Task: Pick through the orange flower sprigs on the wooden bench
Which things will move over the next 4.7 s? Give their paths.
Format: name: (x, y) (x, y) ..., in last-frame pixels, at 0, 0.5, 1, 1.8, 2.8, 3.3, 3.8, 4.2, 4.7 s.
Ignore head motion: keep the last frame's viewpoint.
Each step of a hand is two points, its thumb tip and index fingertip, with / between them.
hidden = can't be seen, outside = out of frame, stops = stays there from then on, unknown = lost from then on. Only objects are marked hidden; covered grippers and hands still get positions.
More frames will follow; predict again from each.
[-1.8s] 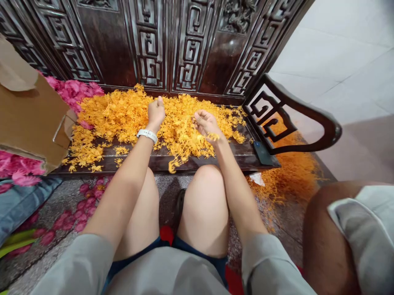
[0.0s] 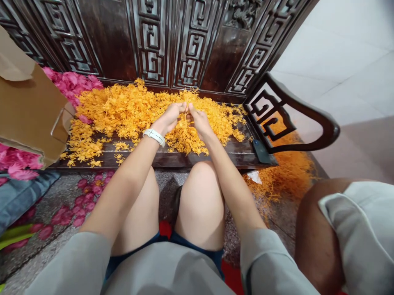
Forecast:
thin orange flower sprig: (186, 113) (190, 102) (153, 89) (184, 90) (180, 93) (178, 94) (171, 89) (162, 90) hidden
left hand: (189, 101)/(184, 110) (186, 98)/(181, 106) (149, 85)/(153, 98) (181, 93)/(178, 101) unknown
right hand: (188, 99)/(186, 114) (184, 100)/(185, 114) (177, 114)/(179, 126) (179, 98)/(177, 108) (174, 119)/(181, 132) (170, 113)/(180, 124) (186, 100)/(183, 113) (170, 114)/(180, 124) (164, 137)/(168, 146)

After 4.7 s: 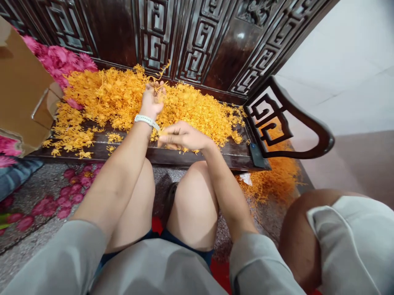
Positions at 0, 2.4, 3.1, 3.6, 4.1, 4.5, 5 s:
orange flower sprig with dense blossoms: hidden hidden hidden (168, 65) (163, 72) (125, 64) (176, 79)
right hand: (164, 134)/(167, 143) (197, 96)/(200, 112) (176, 112)/(186, 127) (186, 107)/(188, 107) (175, 111)/(183, 123) (171, 123)/(181, 134) (181, 110)/(185, 121)

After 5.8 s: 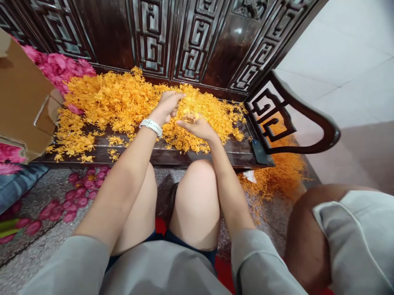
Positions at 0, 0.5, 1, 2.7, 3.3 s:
orange flower sprig with dense blossoms: (187, 108) (141, 80) (165, 84) (163, 81) (187, 102)
left hand: (186, 92)/(177, 97) (130, 84)/(128, 88) (181, 69)/(168, 87) (176, 66)/(168, 84) (200, 94)/(187, 102)
right hand: (177, 118)/(182, 123) (205, 105)/(199, 105) (197, 105)/(201, 106) (185, 117)/(193, 108) (191, 106)/(193, 118)

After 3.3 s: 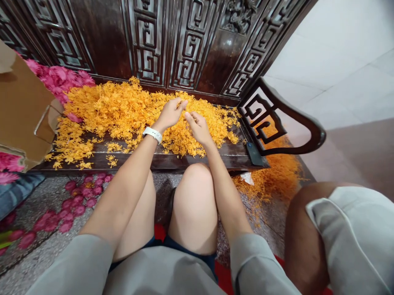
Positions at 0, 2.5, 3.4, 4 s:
orange flower sprig with dense blossoms: (182, 109) (135, 86) (186, 113) (180, 112)
left hand: (194, 101)/(182, 109) (151, 75)/(158, 96) (187, 89)/(192, 108) (183, 91)/(184, 108)
right hand: (186, 112)/(188, 123) (194, 115)/(192, 132) (194, 111)/(189, 108) (214, 103)/(204, 110)

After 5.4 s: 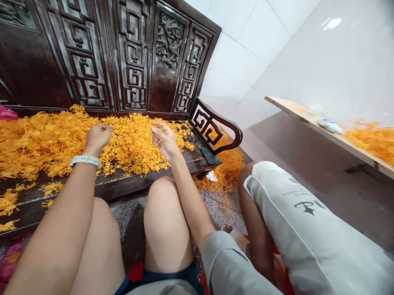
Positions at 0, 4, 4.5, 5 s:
long branching orange flower sprig: hidden hidden (223, 207) (210, 183)
left hand: (109, 129)/(108, 133) (144, 210)/(145, 207) unknown

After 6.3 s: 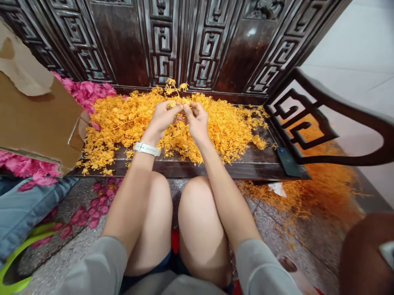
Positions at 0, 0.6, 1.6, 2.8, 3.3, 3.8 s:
long branching orange flower sprig: (177, 100) (184, 116) (179, 130) (194, 131) (200, 135) (200, 127)
left hand: (186, 102)/(182, 107) (188, 99)/(183, 106) (194, 99)/(193, 104) (204, 106)/(199, 106) (208, 108)/(199, 112) (206, 100)/(204, 107)
right hand: (184, 101)/(185, 105) (188, 104)/(189, 109) (210, 98)/(204, 101) (206, 116)/(211, 109) (211, 109)/(218, 105) (203, 112)/(196, 112)

